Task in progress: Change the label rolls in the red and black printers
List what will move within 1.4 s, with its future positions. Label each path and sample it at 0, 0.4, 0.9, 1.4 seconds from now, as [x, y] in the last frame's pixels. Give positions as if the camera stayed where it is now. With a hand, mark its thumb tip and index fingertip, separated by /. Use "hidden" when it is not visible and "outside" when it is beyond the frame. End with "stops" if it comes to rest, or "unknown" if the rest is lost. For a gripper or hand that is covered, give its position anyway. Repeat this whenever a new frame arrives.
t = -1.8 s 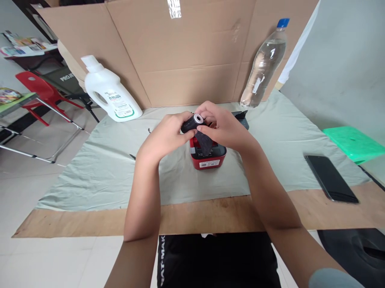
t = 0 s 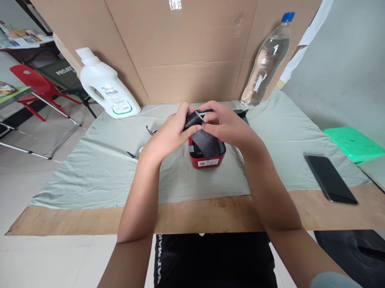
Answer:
left hand: [197, 127]/[195, 118] [198, 128]/[199, 120] [195, 125]/[198, 120] [193, 134]/[201, 117]
right hand: [200, 129]/[198, 114] [202, 125]/[201, 110] [201, 121]/[200, 103] [199, 120]/[204, 97]

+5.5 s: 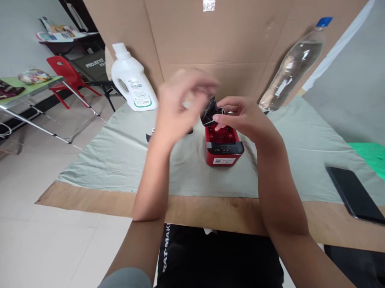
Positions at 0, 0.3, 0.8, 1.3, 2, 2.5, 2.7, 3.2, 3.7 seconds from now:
black label roll with white core: [209, 113] [235, 100] [234, 114] [232, 120] [223, 135] [221, 139] [224, 141] hidden hidden
left hand: [226, 102]/[242, 106] [202, 81]/[204, 91] [223, 100]/[224, 84] [227, 124]/[228, 119] [215, 114]/[217, 116] [216, 117]/[220, 110] [215, 116]/[221, 110] [224, 135]/[225, 137] [226, 139]/[226, 144]
right hand: [216, 117]/[217, 112] [245, 88]/[241, 99] [237, 113]/[240, 109] [236, 124]/[229, 120] [227, 137]/[221, 133] [227, 140]/[220, 140] [229, 134]/[226, 138] [237, 131]/[235, 127] [234, 133]/[234, 127]

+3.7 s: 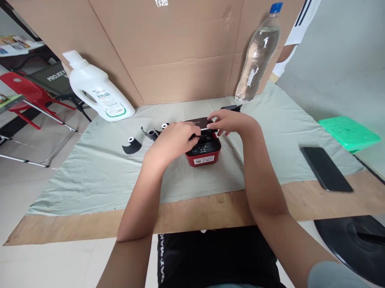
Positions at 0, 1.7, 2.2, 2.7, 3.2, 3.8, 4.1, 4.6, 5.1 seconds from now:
red label printer: [202, 144] [200, 143] [198, 111] stops
black label printer: [231, 110] [231, 110] [231, 110] [234, 113] [230, 126] [209, 166] stops
left hand: [196, 138]/[198, 143] [183, 134]/[187, 130] [187, 107]/[192, 102] [187, 133]/[185, 126] [201, 155]/[201, 144] [197, 157]/[205, 152] [198, 161]/[203, 153] [199, 157]/[199, 162] [196, 162]/[198, 166]
right hand: [206, 131]/[207, 123] [208, 149]/[205, 135] [200, 124]/[206, 107] [227, 123]/[239, 115] [224, 136]/[238, 122] [201, 171]/[223, 151] stops

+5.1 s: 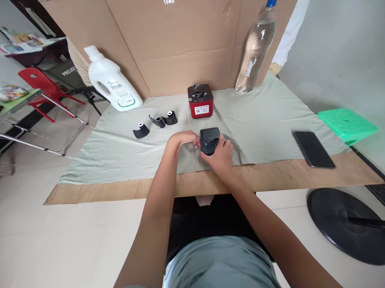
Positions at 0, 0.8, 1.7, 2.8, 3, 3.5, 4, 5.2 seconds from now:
thin black label roll: hidden hidden [212, 135] [211, 135] [210, 136] [203, 123] [199, 118] [196, 117]
left hand: [197, 143]/[199, 146] [197, 143]/[199, 146] [198, 134]/[201, 136] [198, 134]/[201, 136] [198, 134]/[200, 136] [200, 123]/[201, 121] [200, 124]/[198, 118] [199, 124]/[195, 118]

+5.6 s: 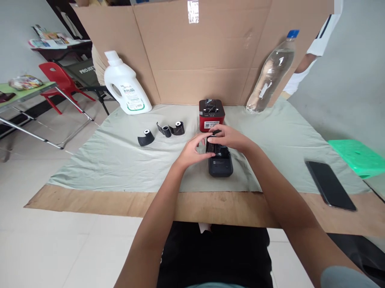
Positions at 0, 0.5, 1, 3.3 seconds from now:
thin black label roll: [212, 144] [208, 139] [207, 142] [153, 143]
black label roll with white core: [147, 138] [147, 138] [147, 138] [198, 128]
right hand: [207, 141]/[209, 135] [214, 140]/[212, 134] [212, 138]/[210, 133] [200, 124]/[208, 123]

